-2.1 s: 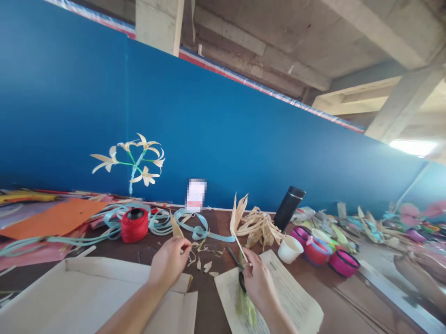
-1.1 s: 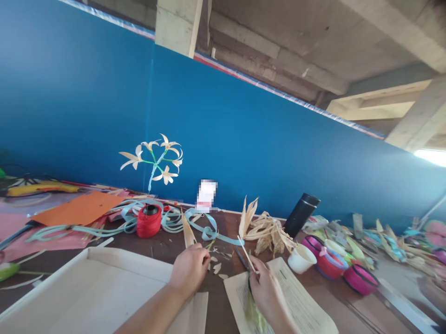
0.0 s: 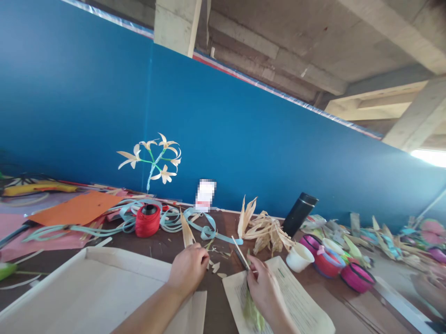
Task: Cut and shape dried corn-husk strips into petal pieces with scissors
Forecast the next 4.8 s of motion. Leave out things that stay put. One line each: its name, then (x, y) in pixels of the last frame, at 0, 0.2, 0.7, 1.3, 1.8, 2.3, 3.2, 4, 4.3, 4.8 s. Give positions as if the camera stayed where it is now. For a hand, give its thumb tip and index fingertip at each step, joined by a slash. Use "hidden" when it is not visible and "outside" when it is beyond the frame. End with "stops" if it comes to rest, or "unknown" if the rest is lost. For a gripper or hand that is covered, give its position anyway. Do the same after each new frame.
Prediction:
thin wooden stick: (241, 253) (240, 254) (241, 255) (241, 257) (241, 257) (236, 263) stops
right hand: (253, 271)/(248, 256) (253, 270)/(248, 256) (253, 271)/(248, 259) (252, 272)/(247, 261) (252, 272)/(247, 261) (251, 272)/(247, 260) (250, 273)/(245, 261) (280, 252)/(274, 243) (295, 268)/(287, 259) (359, 305)/(351, 297)

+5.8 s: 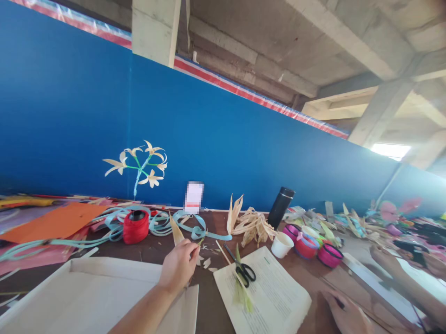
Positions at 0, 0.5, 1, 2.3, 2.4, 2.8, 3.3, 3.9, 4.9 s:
right hand: (329, 293)/(324, 291) (329, 293)/(324, 291) (328, 293)/(325, 292) (328, 292)/(324, 290) (328, 292)/(323, 290) (329, 293)/(324, 291) (337, 292)/(328, 288) (337, 286)/(328, 285) (333, 288)/(324, 284)

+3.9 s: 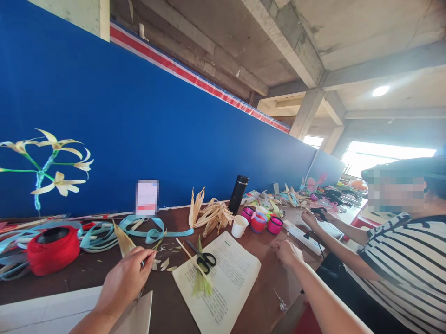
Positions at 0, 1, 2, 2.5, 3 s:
small green husk piece: (157, 246) (156, 246) (157, 246) (157, 246) (133, 226)
left hand: (153, 255)/(156, 256) (153, 254)/(156, 257) (154, 256)/(155, 257) (153, 255)/(155, 257) (128, 236)/(131, 236)

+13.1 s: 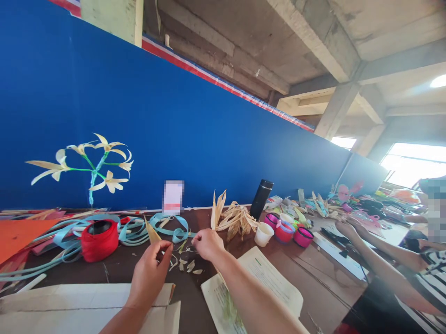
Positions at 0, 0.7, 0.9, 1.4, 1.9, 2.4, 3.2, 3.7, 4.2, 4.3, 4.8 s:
thin pale husk strip: hidden hidden (186, 248) (190, 241) (193, 244) (194, 245) (194, 246) (195, 246) (195, 250) stops
left hand: (172, 248)/(171, 248) (173, 248)/(174, 249) (173, 249)/(175, 251) (173, 248)/(176, 250) (176, 251)/(179, 252) (177, 252)/(180, 254) (179, 253)/(182, 254) (188, 255)/(190, 259) (188, 258)/(190, 261) stops
right hand: (196, 242)/(193, 246) (190, 240)/(192, 233) (191, 240)/(193, 233) (198, 229)/(197, 232) (203, 238)/(201, 240) (204, 239)/(203, 241) (203, 241)/(202, 242) (202, 241)/(201, 243) (200, 243)/(199, 245) (200, 244)/(198, 245) (197, 246)/(197, 247)

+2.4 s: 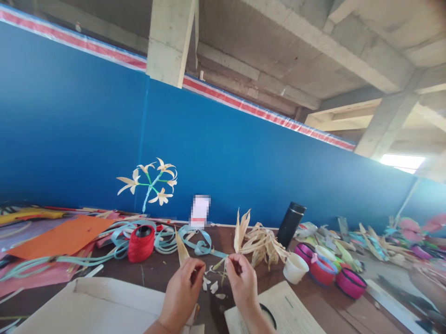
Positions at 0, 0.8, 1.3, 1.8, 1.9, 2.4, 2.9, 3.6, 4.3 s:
thin pale husk strip: (219, 264) (219, 266) (220, 266) (220, 271) (220, 271) (218, 273) (217, 269) (217, 267) (218, 277)
left hand: (203, 269)/(205, 271) (205, 270)/(207, 272) (213, 275)/(215, 280) (213, 278)/(214, 282) stops
right hand: (229, 260)/(228, 263) (228, 262)/(227, 263) (228, 262)/(226, 264) (225, 264)/(224, 266) (225, 264)/(224, 266) (223, 266)/(222, 268) (224, 264)/(222, 267) (225, 258)/(219, 256) (224, 260)/(221, 263)

